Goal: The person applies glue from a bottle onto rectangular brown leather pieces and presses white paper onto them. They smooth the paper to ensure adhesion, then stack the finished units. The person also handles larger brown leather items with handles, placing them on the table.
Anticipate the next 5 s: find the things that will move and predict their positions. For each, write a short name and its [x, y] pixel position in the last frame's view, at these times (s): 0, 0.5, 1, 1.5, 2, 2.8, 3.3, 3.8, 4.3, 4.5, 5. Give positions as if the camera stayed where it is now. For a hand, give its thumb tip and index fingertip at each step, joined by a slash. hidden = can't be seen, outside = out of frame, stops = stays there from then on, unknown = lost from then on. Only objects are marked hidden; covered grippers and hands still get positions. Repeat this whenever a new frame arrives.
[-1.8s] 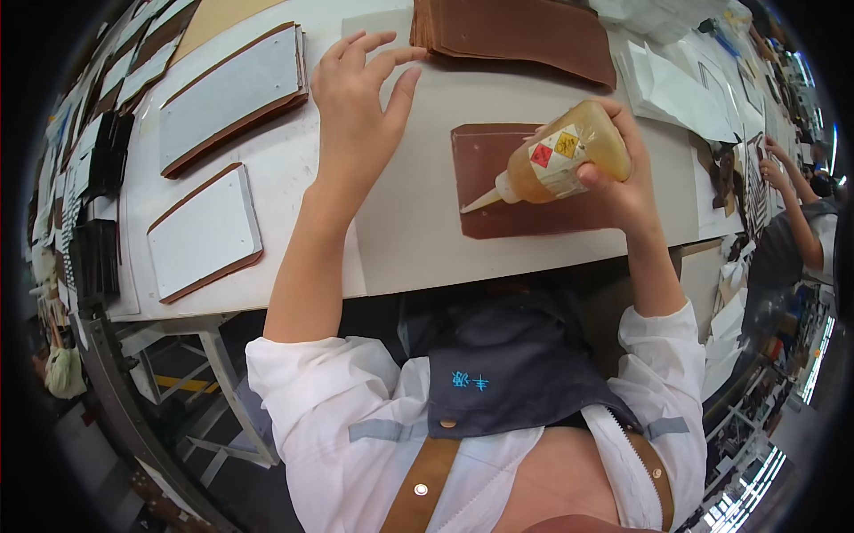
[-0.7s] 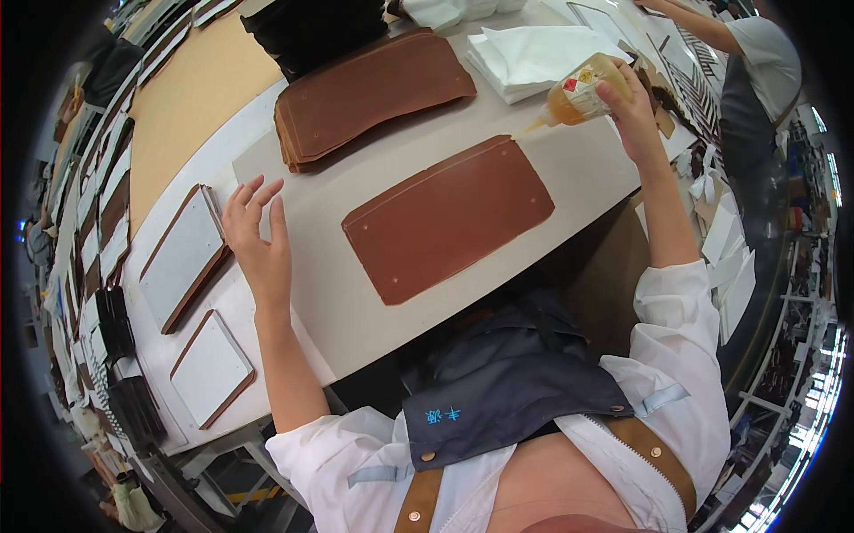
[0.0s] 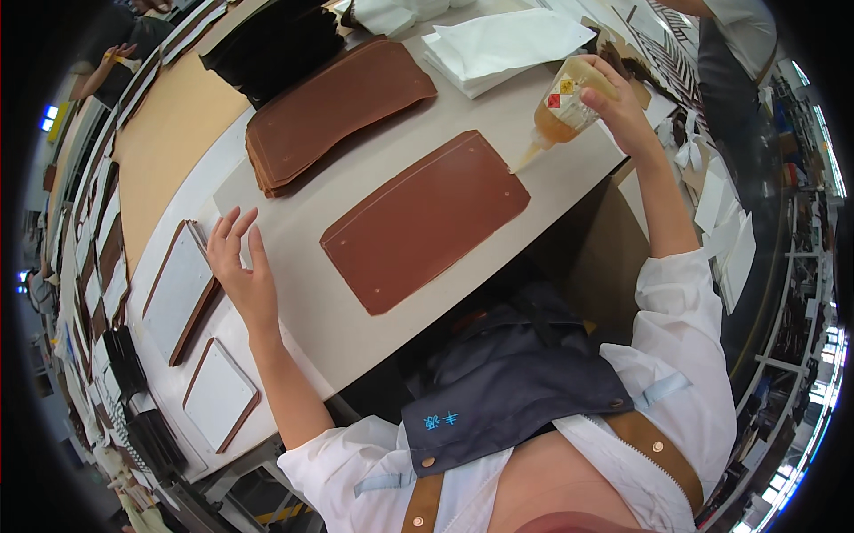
glue squeeze bottle: [570, 104] [613, 136] [613, 204] [596, 220] [549, 259] [497, 208] [633, 86] [627, 99] stops
left hand: [253, 229]/[254, 212] [250, 230]/[252, 213] [245, 226]/[247, 209] [245, 224]/[246, 207] [244, 221]/[243, 205] [233, 215]/[232, 201] [235, 219]/[235, 204] [277, 163]/[278, 160] [423, 78]/[409, 82] [460, 71]/[456, 50] [476, 76]/[469, 59]
right hand: [579, 93]/[568, 68] [644, 118]/[615, 104] [624, 209]/[639, 188] [601, 227]/[626, 204] [547, 274]/[586, 231] [565, 201]/[525, 166] [646, 88]/[619, 65] [609, 85]/[576, 71] [475, 69]/[481, 65] [476, 60]/[489, 60] [494, 31]/[492, 38]

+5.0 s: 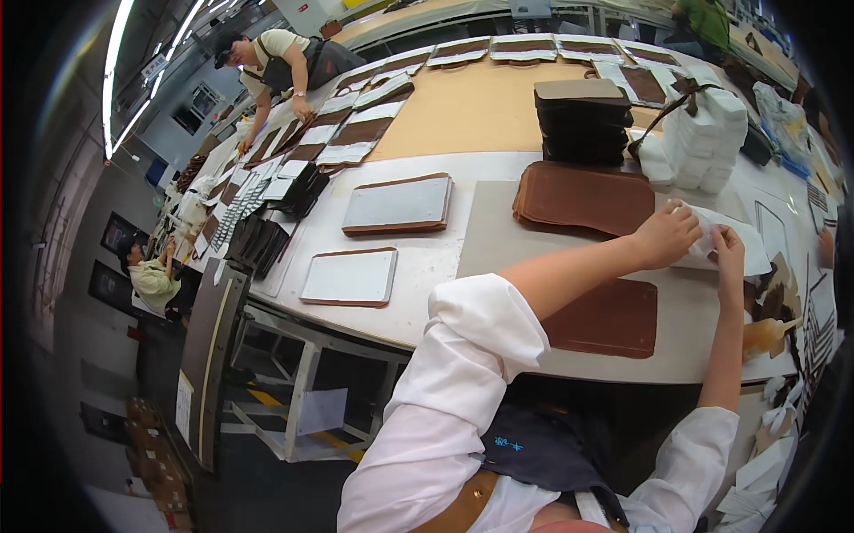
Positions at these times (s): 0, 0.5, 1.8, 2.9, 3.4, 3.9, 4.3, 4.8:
white paper sheet: [721, 237] [773, 204] [611, 168] [598, 325] [588, 312] stops
left hand: [686, 251]/[689, 236] [681, 250]/[676, 236] [603, 78]/[597, 77] [531, 308]/[532, 274] [528, 305]/[530, 288] stops

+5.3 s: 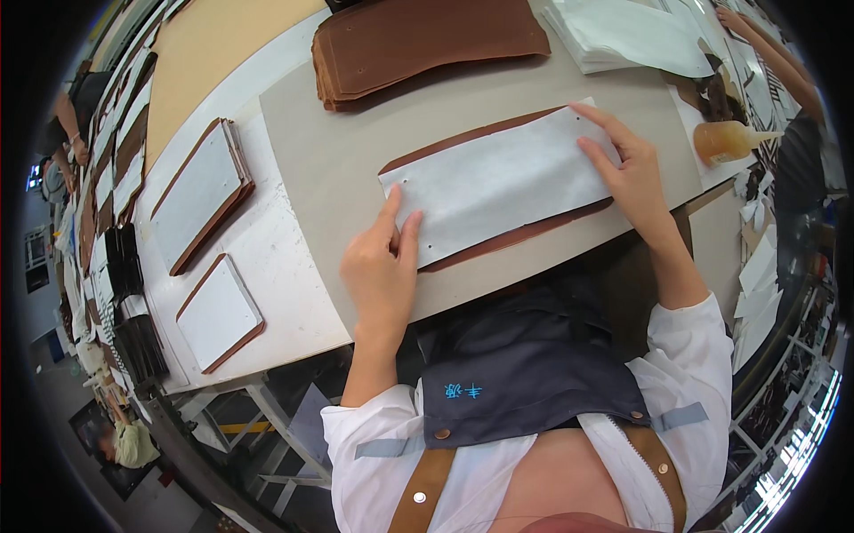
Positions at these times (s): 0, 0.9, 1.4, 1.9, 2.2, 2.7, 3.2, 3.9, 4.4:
left hand: [412, 219]/[396, 189] [408, 221]/[391, 193] [406, 224]/[389, 194] [406, 223]/[387, 193] [398, 222]/[381, 190] [385, 224]/[376, 191] [487, 240]/[471, 182] [392, 243]/[361, 200] [357, 279]/[368, 240]
right hand: [584, 140]/[579, 106] [583, 142]/[579, 125] [582, 142]/[580, 125] [586, 151]/[579, 120] [598, 156]/[588, 123] [599, 176]/[597, 137] [510, 249]/[522, 150] [525, 227]/[549, 130] [446, 292]/[419, 199]

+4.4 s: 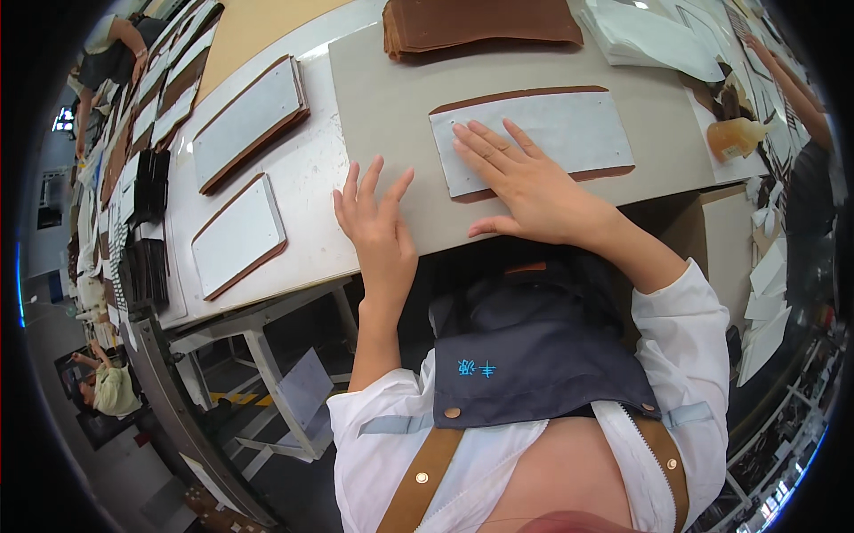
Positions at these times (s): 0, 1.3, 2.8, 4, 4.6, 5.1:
brown rectangular leather piece: [534, 147] [534, 147] [266, 98] [245, 121] stops
white paper sheet: [534, 141] [534, 141] [266, 95] [244, 119] stops
brown rectangular leather piece: [484, 20] [484, 20] [484, 20] [499, 14] [515, 20] [514, 136]
left hand: [390, 209]/[409, 172] [459, 169]/[416, 112] [188, 107]/[194, 110] [488, 35]/[487, 30] [501, 55]/[491, 51] [570, 155]/[576, 105]
right hand: [474, 233]/[463, 139] [589, 142]/[610, 79] [646, 142]/[654, 109] [675, 143]/[669, 125] [725, 149]/[707, 113] [758, 154]/[750, 137]

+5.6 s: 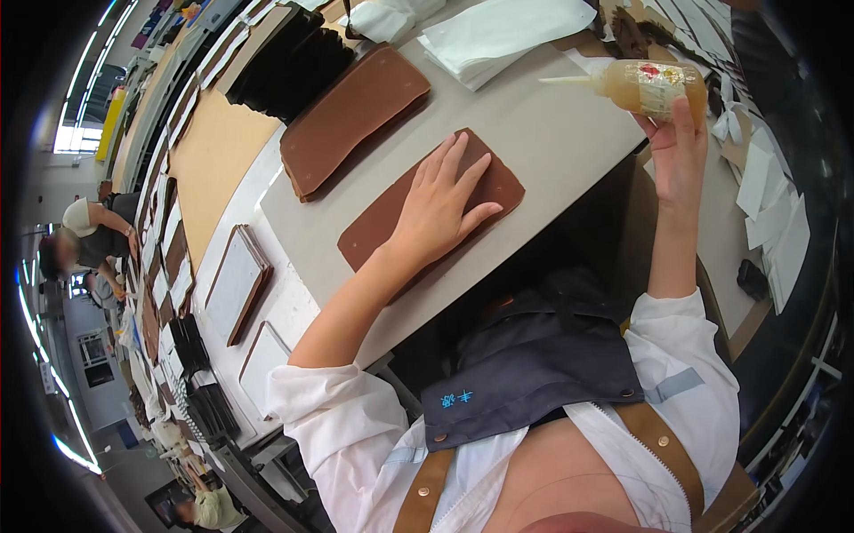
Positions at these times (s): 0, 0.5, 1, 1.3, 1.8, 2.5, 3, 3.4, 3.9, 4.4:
glue squeeze bottle: [650, 89] [602, 87] [568, 105] [552, 110] [553, 111] [554, 115] [532, 131] [491, 153] [422, 194] [359, 237]
left hand: [498, 210]/[485, 153] [511, 201]/[487, 140] [397, 213]/[374, 171] [290, 259]/[284, 243] [266, 266]/[259, 249] stops
right hand: [680, 98]/[668, 76] [632, 91]/[628, 70] [584, 101]/[602, 72] [561, 103]/[584, 75] [567, 101]/[587, 79] [570, 105]/[588, 84] [545, 123]/[571, 93] [502, 152]/[532, 106] [435, 198]/[460, 135] [378, 244]/[383, 175]

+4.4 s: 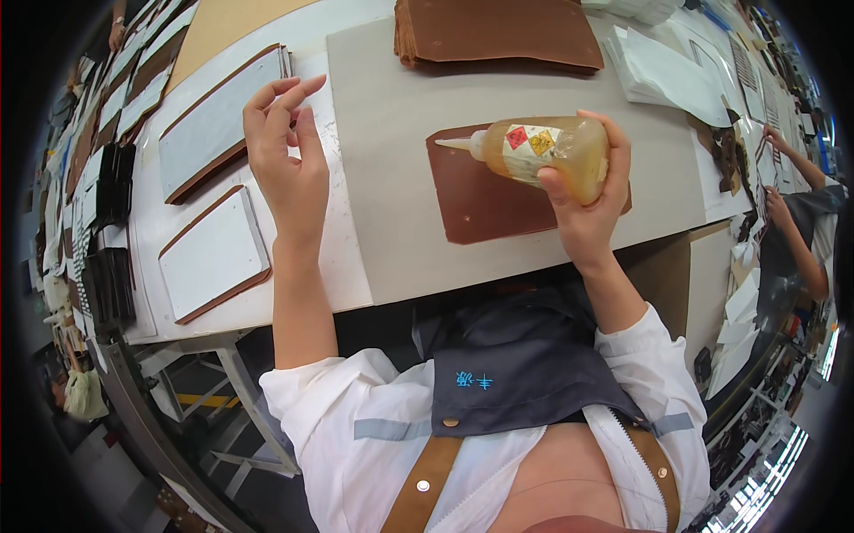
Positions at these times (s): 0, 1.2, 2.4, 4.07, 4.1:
glue squeeze bottle: [543, 155] [538, 154] [687, 116] [677, 257] [678, 258]
left hand: [306, 109]/[324, 81] [304, 108]/[325, 82] [297, 112]/[309, 88] [293, 108]/[304, 81] [293, 107]/[303, 81]
right hand: [529, 172]/[585, 114] [548, 164]/[550, 98] [709, 113]/[701, 93] [683, 268]/[704, 262] [681, 268]/[704, 262]

